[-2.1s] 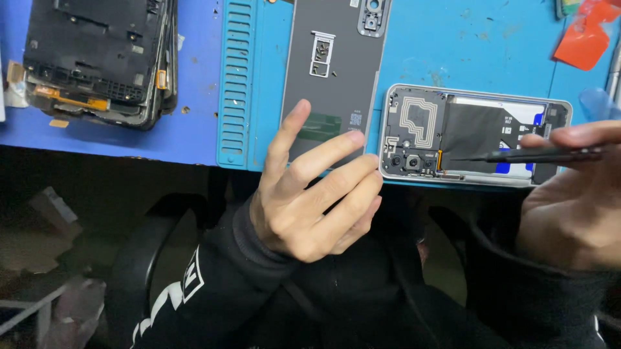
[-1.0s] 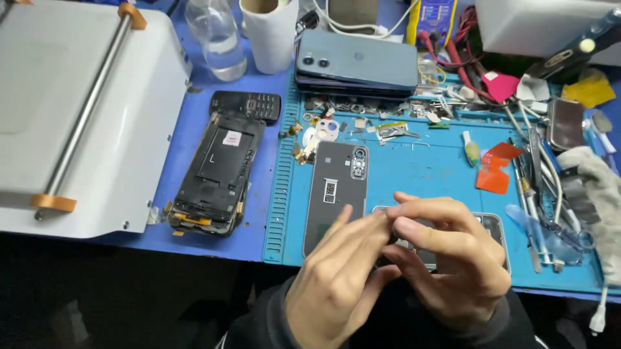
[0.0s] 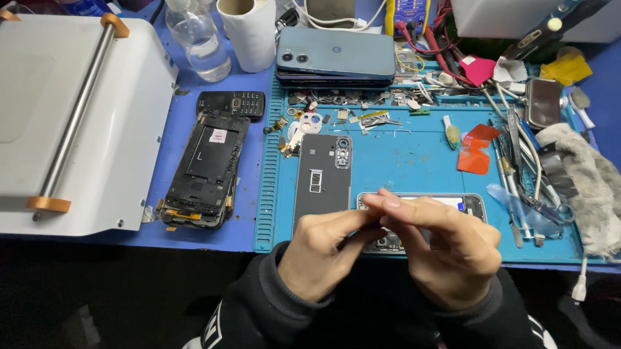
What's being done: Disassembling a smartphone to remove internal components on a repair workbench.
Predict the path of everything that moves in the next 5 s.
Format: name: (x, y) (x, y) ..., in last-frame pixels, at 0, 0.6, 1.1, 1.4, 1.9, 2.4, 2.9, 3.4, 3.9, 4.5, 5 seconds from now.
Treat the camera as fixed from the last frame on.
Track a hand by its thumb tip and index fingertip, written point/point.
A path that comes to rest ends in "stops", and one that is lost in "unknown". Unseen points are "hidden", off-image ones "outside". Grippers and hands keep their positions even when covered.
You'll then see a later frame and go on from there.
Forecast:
black precision screwdriver: hidden hidden (384, 213) (384, 213) (383, 211) (384, 210) (384, 213) (383, 201) (387, 207) (390, 204) (479, 202)
left hand: (376, 233)/(383, 212) (374, 226)/(380, 206) (356, 225)/(370, 207) (355, 227)/(364, 214) (357, 228)/(361, 215) (357, 228)/(361, 216) (357, 227)/(359, 219) (356, 219)/(357, 212) (359, 215)/(357, 216) (359, 218)/(359, 215) (365, 211)/(355, 225)
right hand: (384, 217)/(391, 199) (385, 209)/(388, 192) (389, 207)/(395, 190) (384, 214)/(401, 193) (390, 205)/(399, 188) (393, 208)/(391, 183) (392, 206)/(397, 186) (388, 195)/(391, 176) (387, 203)/(395, 180) (384, 203)/(398, 181) (519, 213)/(502, 196)

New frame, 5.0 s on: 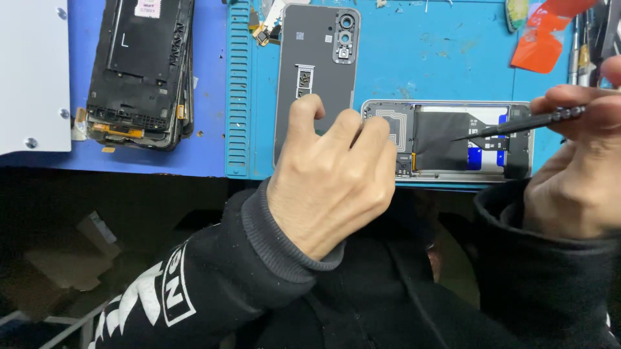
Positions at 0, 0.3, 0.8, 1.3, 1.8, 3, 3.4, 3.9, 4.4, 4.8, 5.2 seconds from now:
black precision screwdriver: (539, 121) (549, 124) (539, 130) (538, 134) (493, 162) (403, 171) (409, 160) (419, 153) (404, 179) (406, 187) (413, 198)
left hand: (372, 143)/(356, 163) (370, 143)/(360, 153) (293, 81)/(287, 80) (293, 81)/(289, 77) (358, 200)/(349, 149) (412, 177)/(407, 149) (392, 179)/(393, 149) (351, 165)/(362, 132) (366, 170)/(376, 159) (370, 182)/(373, 175) (365, 186)/(376, 175)
right hand: (603, 142)/(577, 112) (612, 136)/(573, 123) (601, 133)/(568, 124) (601, 141)/(584, 116) (523, 155)/(542, 133) (426, 158)/(440, 145) (421, 150)/(448, 145) (440, 148)/(472, 126) (409, 172)/(449, 151) (431, 180)/(455, 155) (429, 191)/(449, 160)

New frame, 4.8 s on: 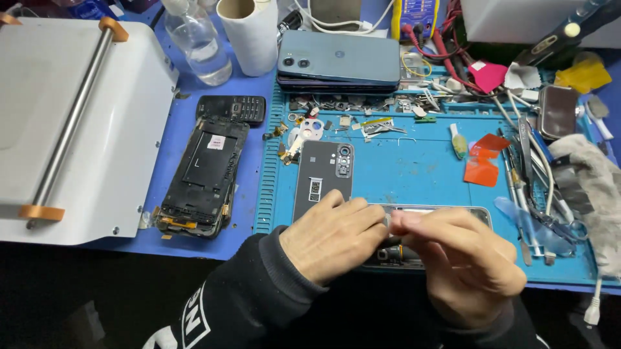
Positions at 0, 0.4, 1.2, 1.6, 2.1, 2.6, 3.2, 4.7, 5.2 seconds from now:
black precision screwdriver: (392, 238) (395, 242) (394, 243) (457, 234) (506, 218) (499, 224) (497, 221) (494, 228) (495, 232)
left hand: (372, 243)/(374, 238) (368, 246)/(377, 238) (363, 245)/(382, 237) (368, 246)/(373, 241) (368, 238)/(370, 229) (374, 233)/(375, 223) (374, 228)/(373, 224) (318, 196)/(320, 191) (312, 196)/(313, 196)
right hand: (409, 235)/(417, 215) (406, 240)/(411, 216) (410, 238)/(411, 218) (480, 224)/(504, 208) (535, 216)/(553, 198) (547, 224)/(521, 210) (543, 222)/(518, 205) (543, 236)/(512, 222) unknown

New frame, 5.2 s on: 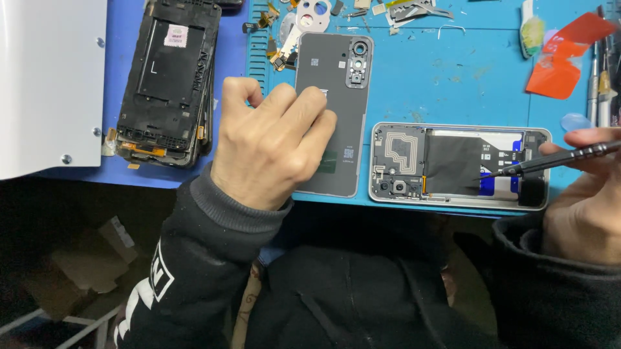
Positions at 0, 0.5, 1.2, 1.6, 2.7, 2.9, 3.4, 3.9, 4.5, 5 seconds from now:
black precision screwdriver: (558, 160) (554, 163) (560, 166) (534, 174) (439, 186) (474, 195) (416, 213) hidden hidden (429, 187)
opened smartphone with exposed battery: (460, 166) (460, 166) (460, 166) (460, 166) (460, 166) (460, 166) (460, 166) (460, 166) (460, 166) (457, 138)
left hand: (313, 119)/(315, 119) (312, 111)/(309, 111) (298, 93)/(314, 88) (368, 203)/(365, 151) (386, 204)/(393, 150) (423, 214)/(444, 169) (424, 210)/(414, 188) (412, 209)/(424, 181) (415, 197)/(398, 170) (397, 199)/(380, 87)

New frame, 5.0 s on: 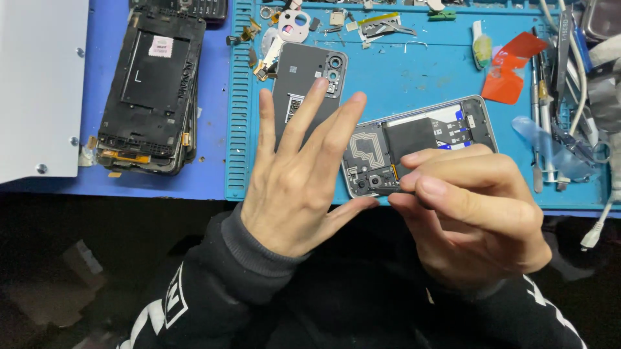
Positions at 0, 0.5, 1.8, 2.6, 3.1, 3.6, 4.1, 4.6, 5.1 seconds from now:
black precision screwdriver: (400, 190) (424, 191) (405, 175) (422, 184) (414, 183) (413, 186) (405, 191) (416, 179) (428, 177)
opened smartphone with exposed battery: (420, 147) (442, 152) (432, 158) (423, 160) (424, 159) (422, 159) (427, 167) stops
left hand: (370, 205)/(352, 101) (380, 194)/(364, 101) (375, 193)/(374, 135) (346, 183)/(356, 172) (371, 198)/(365, 119) (369, 190)/(358, 139) (371, 209)/(368, 122) (348, 182)/(358, 169) (346, 197)/(359, 186)
right hand: (391, 188)/(439, 178) (382, 193)/(431, 185) (415, 168)/(434, 159) (437, 169)/(468, 154) (435, 175)/(458, 162) (441, 169)/(450, 164) (405, 196)/(437, 172) (434, 168)/(449, 158) (445, 173)/(466, 157)

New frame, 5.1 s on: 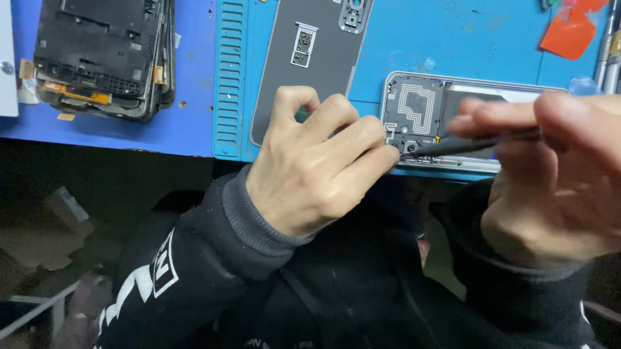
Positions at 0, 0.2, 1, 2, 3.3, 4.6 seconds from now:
black precision screwdriver: (480, 142) (482, 141) (533, 134) (564, 130) (536, 140) (536, 142)
left hand: (368, 161)/(388, 147) (367, 162)/(388, 146) (378, 158)/(396, 146) (390, 146)/(397, 164) (286, 38)/(277, 35) (351, 140)/(352, 115)
right hand: (505, 138)/(546, 119) (515, 125)/(557, 100) (610, 149)/(579, 124) outside/(611, 107) (598, 146)/(572, 129) (538, 149)/(589, 131)

